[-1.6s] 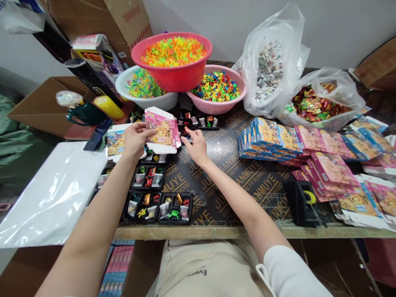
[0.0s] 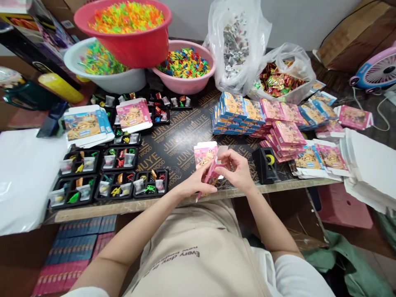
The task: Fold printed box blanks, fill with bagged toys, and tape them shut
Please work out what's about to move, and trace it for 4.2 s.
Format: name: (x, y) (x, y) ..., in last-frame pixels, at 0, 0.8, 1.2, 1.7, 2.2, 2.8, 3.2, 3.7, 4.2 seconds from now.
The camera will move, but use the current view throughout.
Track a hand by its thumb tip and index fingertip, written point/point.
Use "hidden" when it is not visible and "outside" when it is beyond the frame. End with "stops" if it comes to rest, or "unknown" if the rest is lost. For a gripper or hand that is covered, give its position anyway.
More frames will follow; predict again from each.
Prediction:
pink printed box: (209, 172) (213, 174) (212, 174) (213, 176) (220, 176) (224, 176) (221, 174) (220, 174) (180, 225)
left hand: (218, 190)/(224, 165) (209, 172)/(211, 170) (209, 170)/(211, 170) (202, 182)/(207, 181) (216, 178)/(230, 177) (218, 176)/(228, 172) (214, 178)/(226, 175) (213, 170)/(210, 166) (194, 221)/(201, 182)
right hand: (212, 170)/(217, 163) (227, 169)/(219, 169) (227, 169)/(221, 171) (230, 189)/(227, 177) (279, 176)/(278, 177) (278, 185)/(274, 183) (229, 181)/(220, 177) (232, 183)/(230, 181) (200, 168)/(194, 154)

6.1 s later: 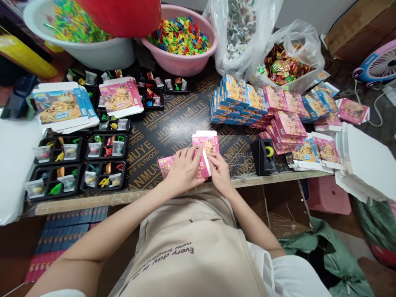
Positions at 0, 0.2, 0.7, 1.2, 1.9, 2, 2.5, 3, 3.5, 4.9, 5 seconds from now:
pink printed box: (184, 165) (201, 163) (206, 167) (207, 173) (209, 174) (207, 174) (211, 166) (219, 162) (220, 161) (235, 144) (235, 144)
left hand: (203, 175)/(205, 146) (212, 181)/(212, 144) (197, 159)/(200, 161) (197, 166)/(199, 166) (203, 172)/(202, 171) (200, 174)/(201, 174) (216, 168)/(226, 161) (225, 165)/(231, 165) (219, 162)/(231, 158) (198, 158)/(199, 149) (199, 160)/(200, 150)
right hand: (206, 159)/(200, 154) (221, 149)/(211, 145) (210, 155)/(215, 149) (225, 158)/(219, 163) (218, 164)/(215, 166) (219, 168)/(216, 168) (259, 173)/(266, 162) (279, 169)/(278, 171) (278, 176)/(276, 180) (210, 144)/(213, 133) (199, 147)/(203, 136)

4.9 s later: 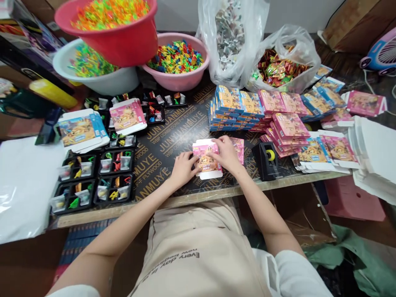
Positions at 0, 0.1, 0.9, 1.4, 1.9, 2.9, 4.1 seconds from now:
pink printed box: (235, 151) (235, 151) (235, 151) (235, 151) (235, 151) (204, 153) (197, 131)
pink printed box: (207, 158) (207, 159) (193, 167) (201, 164) (199, 167) (192, 174) (204, 166)
left hand: (198, 167)/(199, 157) (199, 169)/(200, 159) (194, 186)/(203, 162) (186, 158)/(197, 158) (191, 161)/(194, 162) (190, 175)/(207, 169) (198, 166)/(212, 161)
right hand: (209, 152)/(211, 141) (199, 156)/(202, 144) (203, 173)/(200, 155) (212, 162)/(206, 156) (218, 156)/(212, 157) (206, 167)/(201, 154) (278, 173)/(278, 175)

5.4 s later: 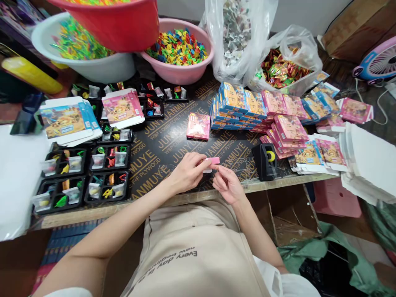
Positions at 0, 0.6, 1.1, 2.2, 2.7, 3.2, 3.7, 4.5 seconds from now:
pink printed box: (207, 164) (177, 157) (185, 163) (160, 149) (179, 175) (182, 172) (200, 173) (205, 180)
black plastic tray of toys: (175, 93) (175, 93) (172, 93) (179, 136) (202, 174) hidden hidden hidden
left hand: (201, 168)/(213, 163) (159, 170)/(172, 175) (196, 176)/(200, 153) (173, 160)/(157, 131) (192, 186)/(196, 163) (198, 180)/(197, 155) (195, 167)/(206, 159) (196, 170)/(198, 172)
right hand: (218, 167)/(209, 168) (177, 110)/(182, 92) (166, 103)/(173, 84) (185, 149)/(171, 122) (201, 184)/(187, 159) (204, 164)/(202, 156) (217, 152)/(207, 154) (220, 165)/(217, 166)

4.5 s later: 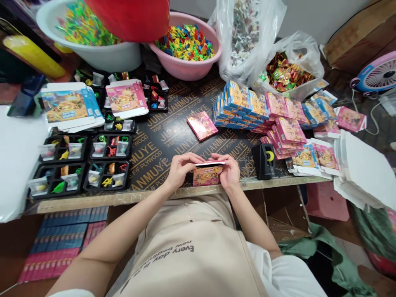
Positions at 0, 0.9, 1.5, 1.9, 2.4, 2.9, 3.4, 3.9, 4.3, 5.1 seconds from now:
pink printed box: (202, 125) (202, 125) (202, 125) (202, 125) (202, 125) (202, 125) (202, 125) (202, 125) (197, 124) (204, 113)
pink printed box: (207, 173) (208, 173) (212, 163) (212, 164) (215, 162) (216, 164) (209, 149) (200, 123) (198, 117) (204, 106)
left hand: (199, 163)/(201, 165) (202, 170)/(203, 175) (220, 167)/(224, 163) (215, 166)/(220, 168) (219, 164)/(223, 161) (214, 166)/(224, 164) (211, 161)/(223, 157) (187, 126)/(190, 118) (133, 100)/(108, 90) (121, 92)/(114, 81)
right hand: (222, 160)/(219, 161) (217, 169)/(216, 168) (275, 174)/(273, 173) (279, 179)/(278, 182) (275, 180)/(275, 180) (227, 170)/(218, 167) (249, 150)/(235, 156) (206, 142)/(208, 125) (194, 129)/(184, 121) (186, 122)/(186, 104)

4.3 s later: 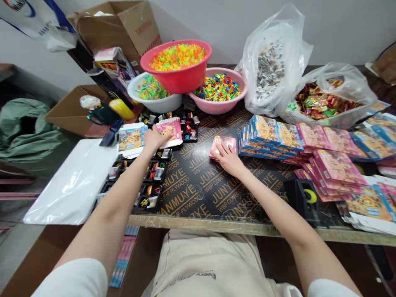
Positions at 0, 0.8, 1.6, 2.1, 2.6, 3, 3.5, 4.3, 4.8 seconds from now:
pink printed box: (223, 153) (229, 145) (230, 148) stops
pink printed box: (223, 146) (230, 137) stops
pink printed box: (169, 131) (172, 131) (219, 191) (230, 193) (228, 193) (229, 196) (227, 191) (228, 191) (232, 190)
left hand: (173, 134)/(157, 128) (166, 132)/(163, 124) (220, 208)/(225, 195) (221, 194)/(226, 193) (227, 190)/(227, 189) (225, 205)/(228, 200) (222, 195)/(236, 197) (232, 194)/(246, 192) (229, 192)/(237, 189)
right hand: (220, 159)/(211, 151) (213, 155)/(214, 139) (228, 200)/(225, 181) (248, 193)/(234, 187) (241, 191)/(240, 190) (254, 218)/(251, 199) (318, 221)/(315, 221) (319, 230)/(317, 233) (249, 210)/(239, 199)

